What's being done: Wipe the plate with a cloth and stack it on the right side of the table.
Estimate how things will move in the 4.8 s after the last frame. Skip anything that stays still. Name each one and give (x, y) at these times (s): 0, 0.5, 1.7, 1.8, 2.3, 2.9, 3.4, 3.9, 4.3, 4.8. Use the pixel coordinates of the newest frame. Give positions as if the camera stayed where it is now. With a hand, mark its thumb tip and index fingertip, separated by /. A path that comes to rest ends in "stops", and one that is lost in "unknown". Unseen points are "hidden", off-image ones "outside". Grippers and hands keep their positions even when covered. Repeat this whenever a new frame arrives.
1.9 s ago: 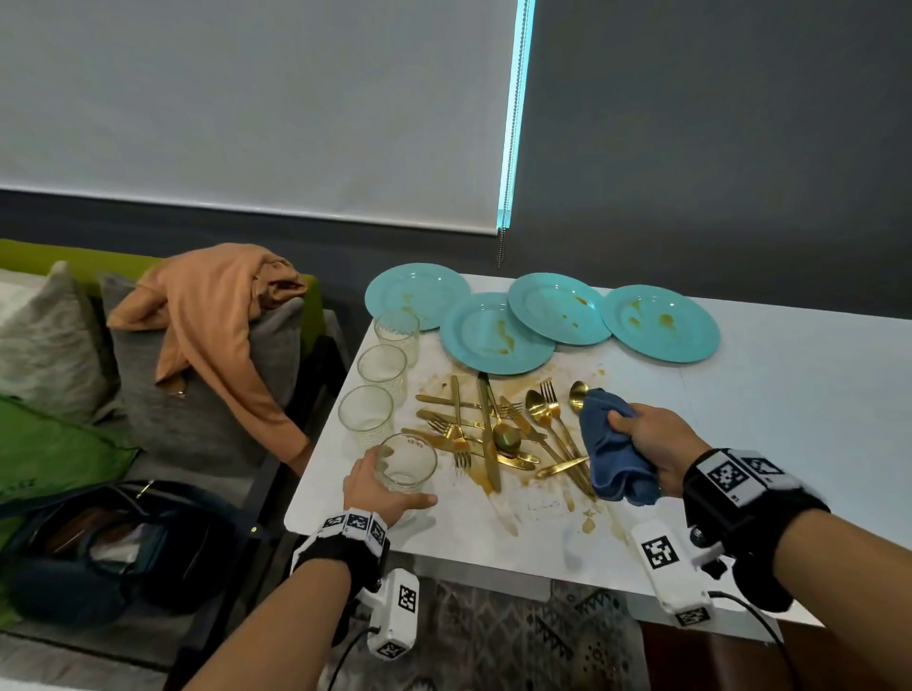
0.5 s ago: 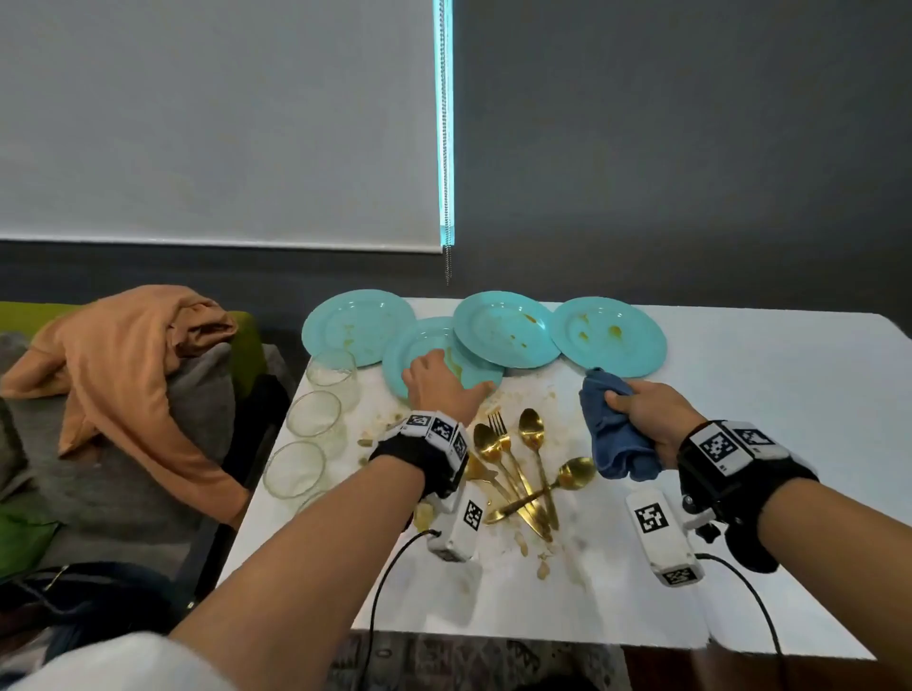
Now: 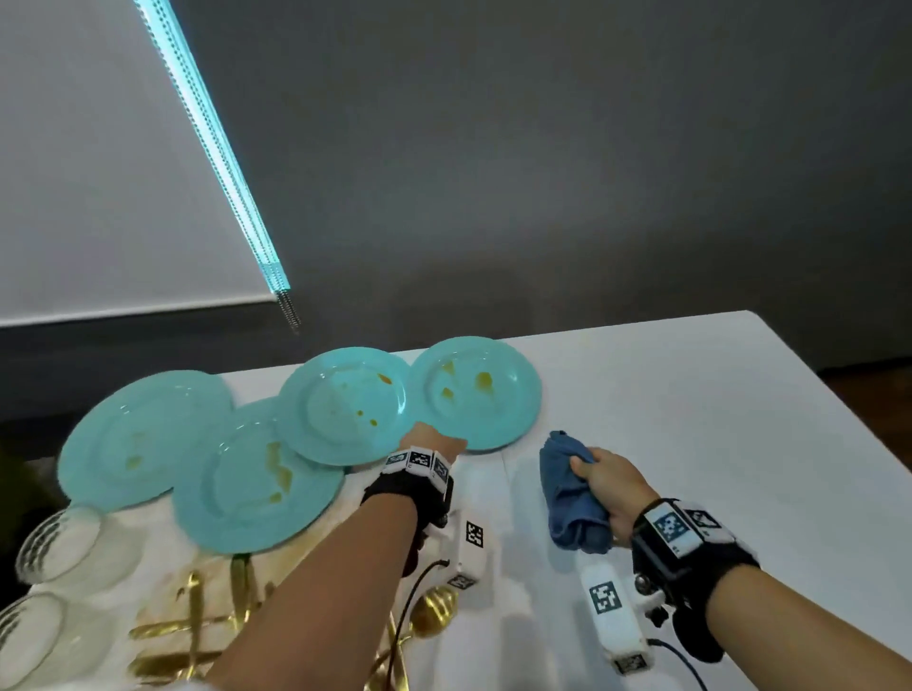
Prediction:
blue cloth: (570, 494) (583, 472) (500, 482) (503, 487) (573, 486) (582, 572) (601, 490) (559, 490) (593, 485) (608, 476)
turquoise plate: (475, 393) (478, 388) (446, 505) (461, 501) (554, 507) (536, 528) (552, 565) (580, 588) (559, 573) (548, 580)
left hand: (461, 438)/(447, 441) (460, 430)/(451, 433) (333, 459)/(357, 453) (341, 451)/(372, 441) (429, 470)/(453, 453) (412, 461)/(446, 469) (430, 485)/(462, 493) (471, 496)/(493, 509) (457, 482)/(475, 481) (440, 504)/(461, 503)
right hand: (572, 462)/(558, 459) (588, 443)/(578, 440) (482, 522)/(501, 467) (468, 525)/(496, 464) (565, 526)/(556, 479) (599, 589)/(557, 566) (605, 524)/(591, 487) (548, 532)/(550, 495) (601, 520)/(583, 485) (605, 503)/(603, 477)

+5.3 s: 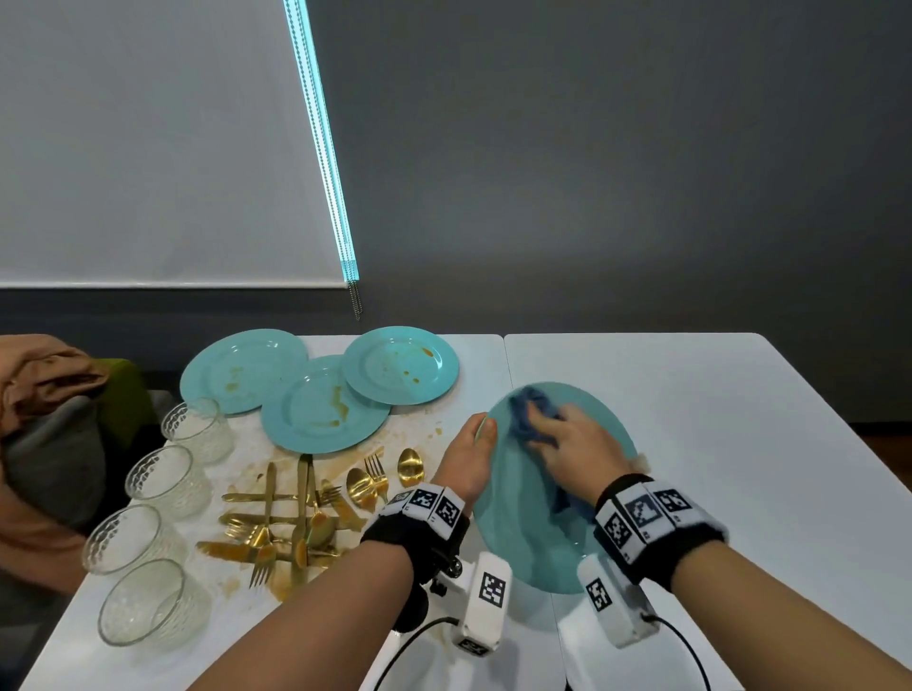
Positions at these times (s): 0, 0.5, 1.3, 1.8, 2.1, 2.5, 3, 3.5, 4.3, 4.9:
blue cloth: (533, 415) (514, 524) (580, 404) (555, 399) (565, 392) (596, 441) (540, 529) (529, 561) (587, 516) (571, 479)
turquoise plate: (554, 486) (540, 479) (578, 476) (574, 471) (571, 481) (548, 455) (549, 468) (557, 529) (559, 571) (559, 573)
left hand: (488, 413)/(503, 416) (477, 415)/(493, 430) (509, 420)/(525, 432) (512, 411)/(528, 419) (508, 416)/(525, 421) (479, 404)/(500, 406) (477, 418)/(497, 425) (497, 464)/(514, 479) (504, 509)/(489, 520) (479, 470)/(461, 483)
right hand: (537, 435)/(520, 407) (504, 526)/(499, 521) (573, 429)/(566, 396) (555, 420)/(548, 384) (558, 417)/(559, 381) (599, 451)/(598, 445) (569, 540)/(522, 523) (523, 583)/(519, 559) (607, 526)/(567, 504) (574, 491)/(554, 462)

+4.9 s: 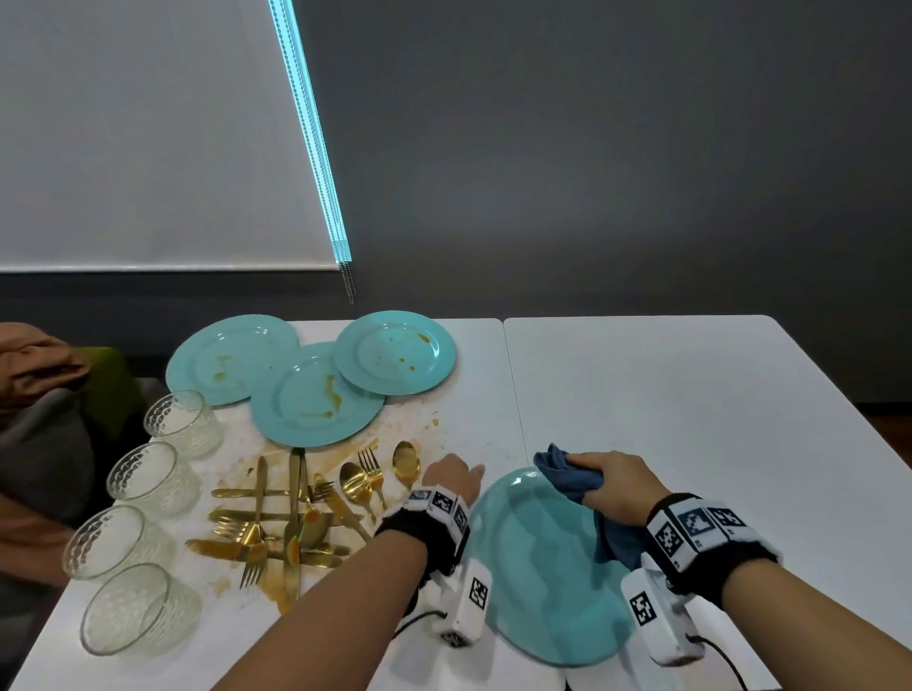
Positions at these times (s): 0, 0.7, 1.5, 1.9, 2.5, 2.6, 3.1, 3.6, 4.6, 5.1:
blue cloth: (573, 477) (545, 443) (566, 430) (535, 374) (557, 468) (596, 419) (586, 402) (527, 440) (504, 437) (599, 379)
turquoise plate: (395, 352) (385, 340) (379, 326) (476, 384) (518, 444) (527, 446) (558, 461) (550, 471) (562, 477) (560, 479)
left hand: (477, 465)/(458, 478) (367, 399)/(367, 384) (357, 347)/(358, 351) (397, 368)/(427, 376) (422, 390)/(453, 409) (431, 392)/(460, 409) (451, 375)/(484, 400) (455, 370)/(483, 390) (475, 377)/(494, 394) (482, 372)/(501, 390)
right hand: (576, 490)/(555, 459) (545, 453)/(549, 423) (556, 422)/(557, 400) (554, 386)/(546, 363) (582, 485)/(541, 464) (612, 439)/(588, 407) (584, 446)/(565, 399) (537, 480)/(508, 440) (523, 473)/(489, 427) (595, 414)/(590, 364)

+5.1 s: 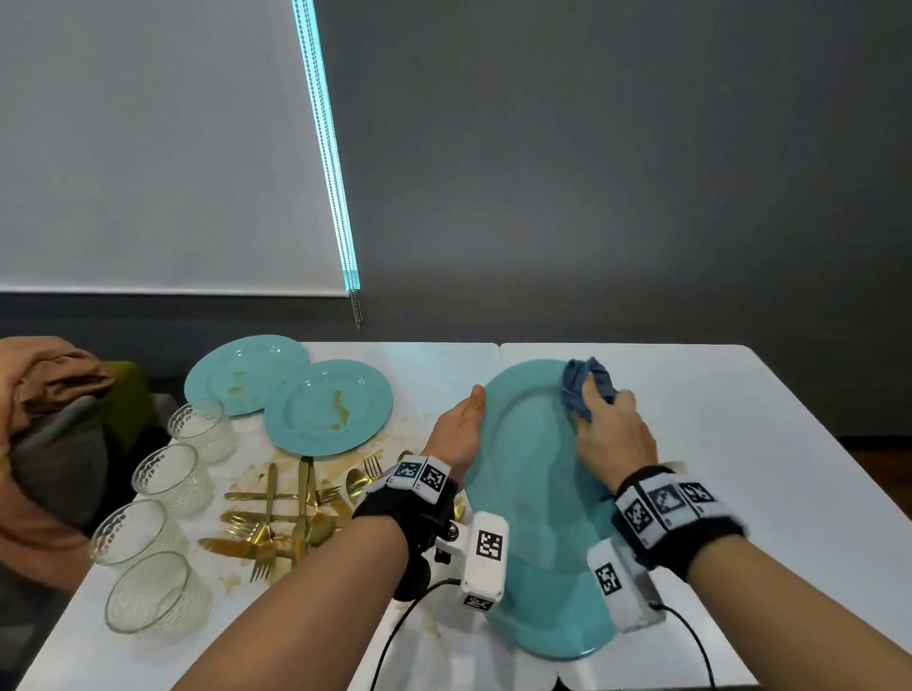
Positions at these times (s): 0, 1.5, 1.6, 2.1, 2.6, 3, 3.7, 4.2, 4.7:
blue cloth: (584, 386) (479, 459) (485, 487) (556, 380) (493, 405) (479, 460) (519, 484) (534, 405) (601, 394)
turquoise plate: (549, 462) (546, 442) (543, 441) (568, 457) (550, 448) (544, 438) (547, 444) (579, 458) (556, 458)
left hand: (482, 375)/(498, 397) (457, 382)/(495, 407) (453, 377)/(486, 401) (480, 392)/(513, 405) (460, 388)/(505, 406) (466, 384)/(501, 414) (473, 390)/(496, 394) (503, 400)/(523, 405) (486, 402)/(508, 403)
right hand: (581, 417)/(576, 374) (477, 492)/(454, 454) (482, 516)/(460, 492) (549, 416)/(544, 368) (506, 435)/(478, 389) (476, 490)/(452, 455) (508, 505)/(505, 492) (550, 432)/(520, 389) (610, 416)/(604, 365)

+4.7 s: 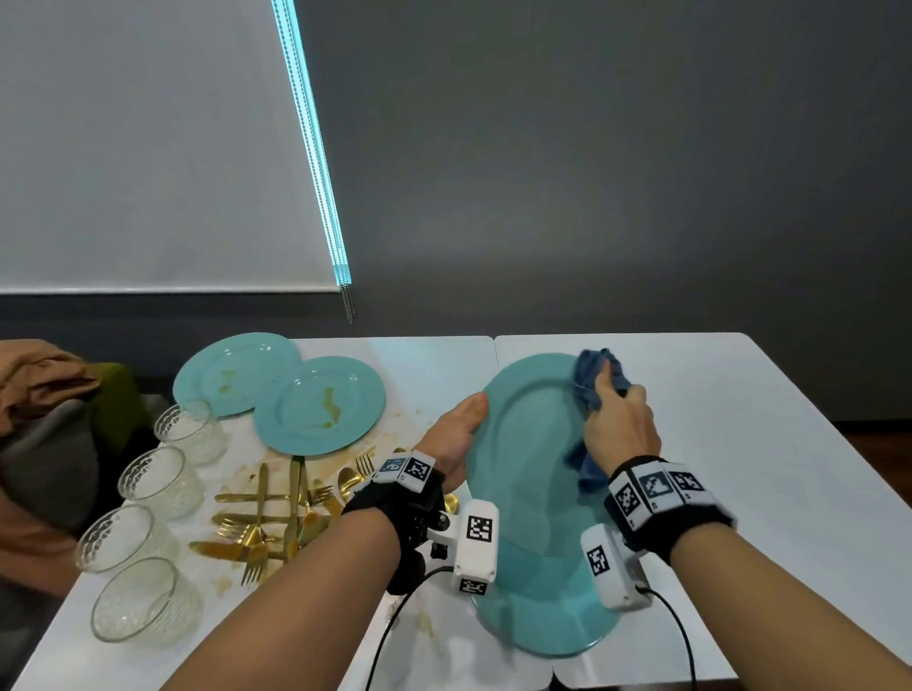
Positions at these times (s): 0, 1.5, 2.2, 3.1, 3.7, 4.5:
blue cloth: (594, 388) (629, 489) (549, 470) (472, 426) (478, 412) (560, 406)
turquoise plate: (549, 454) (538, 559) (548, 567) stops
turquoise plate: (319, 406) (319, 406) (319, 406) (315, 401) (328, 374) (501, 455)
left hand: (477, 398)/(499, 399) (492, 510)/(461, 514) (478, 490)/(449, 485) (289, 443)/(286, 432) (289, 380)/(290, 385) (426, 374)/(448, 386)
right hand: (603, 410)/(597, 358) (643, 503)/(639, 454) (562, 478)/(548, 437) (475, 431)/(468, 414) (477, 419)/(475, 401) (571, 427)/(549, 398)

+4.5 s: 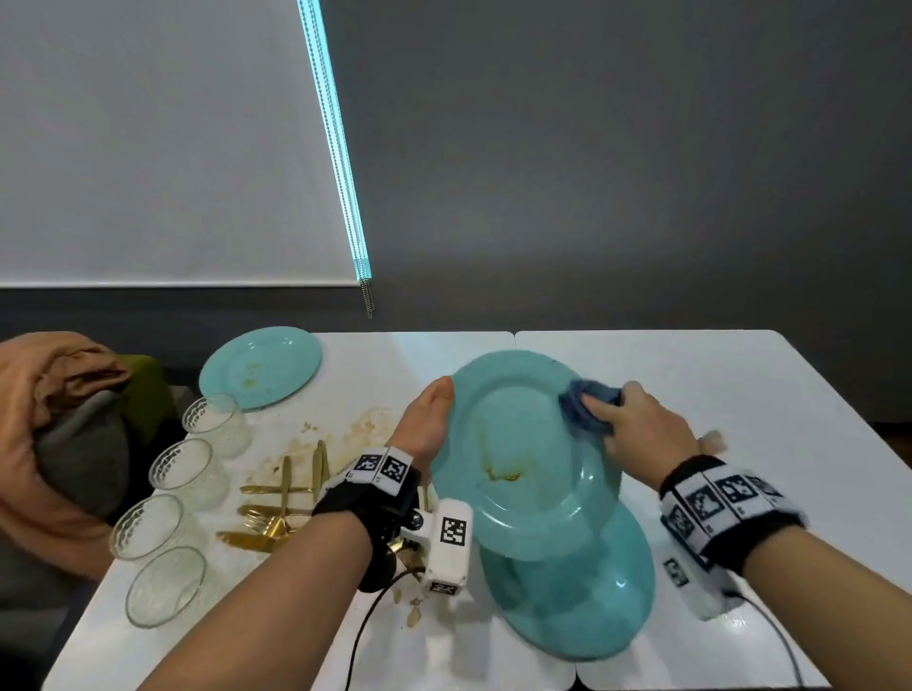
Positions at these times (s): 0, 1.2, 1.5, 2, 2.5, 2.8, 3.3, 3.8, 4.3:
blue cloth: (586, 405) (596, 419) (598, 451) (583, 425) (560, 430) (579, 468) (601, 399) (594, 401) (619, 412)
turquoise plate: (526, 454) (552, 467) (547, 470) (556, 472) (558, 471) (540, 457) (554, 463) (558, 465) (543, 468)
left hand: (450, 371)/(472, 383) (486, 369)/(499, 378) (479, 370)/(489, 377) (490, 370)/(504, 380) (479, 373)/(504, 385) (461, 368)/(485, 378) (482, 368)/(499, 379) (485, 371)/(501, 378) (470, 381)/(480, 390)
right hand: (597, 426)/(575, 397) (602, 450)/(579, 402) (617, 465)/(576, 436) (602, 458)/(586, 394) (564, 474)/(560, 423) (571, 496)/(555, 454) (596, 425)/(588, 387) (594, 430)/(576, 397) (617, 436)/(608, 398)

